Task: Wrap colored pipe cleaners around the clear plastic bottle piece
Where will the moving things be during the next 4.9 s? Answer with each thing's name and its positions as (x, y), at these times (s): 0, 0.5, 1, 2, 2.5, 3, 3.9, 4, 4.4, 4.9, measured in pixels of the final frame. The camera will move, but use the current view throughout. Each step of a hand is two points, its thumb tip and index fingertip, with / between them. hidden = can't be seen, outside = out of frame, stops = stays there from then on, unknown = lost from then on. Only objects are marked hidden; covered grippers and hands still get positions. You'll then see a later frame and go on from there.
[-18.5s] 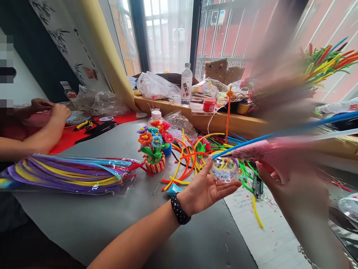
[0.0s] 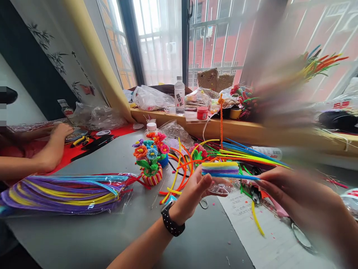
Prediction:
clear plastic bottle piece with yellow and purple bands: (220, 178) (224, 188) (225, 194) (223, 194) (222, 188) (223, 188) (229, 178) (229, 178) (223, 177) (224, 175)
blue pipe cleaner: (229, 176) (230, 185) (229, 193) (227, 191) (227, 183) (227, 184) (229, 177) (229, 178) (223, 178) (224, 175)
left hand: (210, 176)/(222, 168) (204, 184)/(228, 168) (199, 187)/(229, 171) (188, 176)/(239, 217) (188, 168)/(236, 216) (188, 167)/(236, 216) (212, 168)/(225, 172) (216, 174)/(226, 170) (227, 183)/(227, 167) (222, 178)/(222, 161)
right hand: (258, 189)/(257, 184) (254, 189)/(258, 193) (259, 187)/(254, 178) (253, 196)/(237, 181) (252, 197)/(233, 180) (248, 198)/(230, 179) (247, 191)/(241, 181) (247, 191)/(241, 181) (240, 190)/(237, 178) (240, 189)/(238, 178)

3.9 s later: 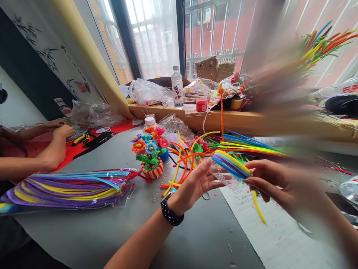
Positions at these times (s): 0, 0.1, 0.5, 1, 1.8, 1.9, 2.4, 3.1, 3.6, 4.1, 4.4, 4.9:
clear plastic bottle piece with yellow and purple bands: (229, 169) (230, 169) (224, 168) (225, 167) (220, 166) (220, 166) (220, 167) (231, 169) (228, 171) stops
blue pipe cleaner: (229, 168) (230, 169) (223, 170) (224, 167) (220, 168) (219, 168) (221, 168) (231, 172) (233, 176) stops
left hand: (211, 160)/(226, 163) (216, 166)/(226, 161) (227, 174)/(227, 158) (222, 169)/(222, 152) (220, 166)/(216, 150) (219, 164)/(215, 150) (214, 160)/(223, 155) (220, 166)/(223, 154) (223, 170)/(220, 157) (220, 168)/(222, 155) (218, 168)/(221, 161) (217, 167)/(220, 161)
right hand: (248, 181)/(242, 172) (248, 181)/(242, 172) (242, 180)/(238, 169) (241, 179)/(239, 169) (234, 182)/(236, 170) (234, 184)/(234, 170) (233, 181)/(233, 166) (254, 182)/(244, 166) (245, 182)/(240, 165) (245, 183)/(242, 165) (243, 184)/(241, 168) (243, 184)/(239, 169)

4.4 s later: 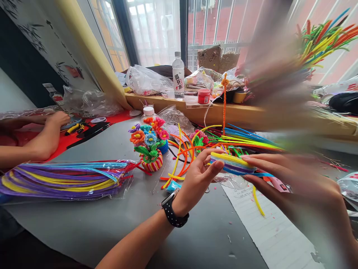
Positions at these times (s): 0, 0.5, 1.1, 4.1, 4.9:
blue pipe cleaner: (236, 172) (236, 172) (225, 171) (230, 172) (229, 171)
left hand: (223, 161)/(225, 154) (222, 160)/(224, 154) (235, 170)/(223, 150) (218, 165)/(221, 145) (236, 178)/(221, 149)
right hand: (248, 178)/(247, 162) (248, 179)/(245, 163) (241, 177)/(238, 164) unknown

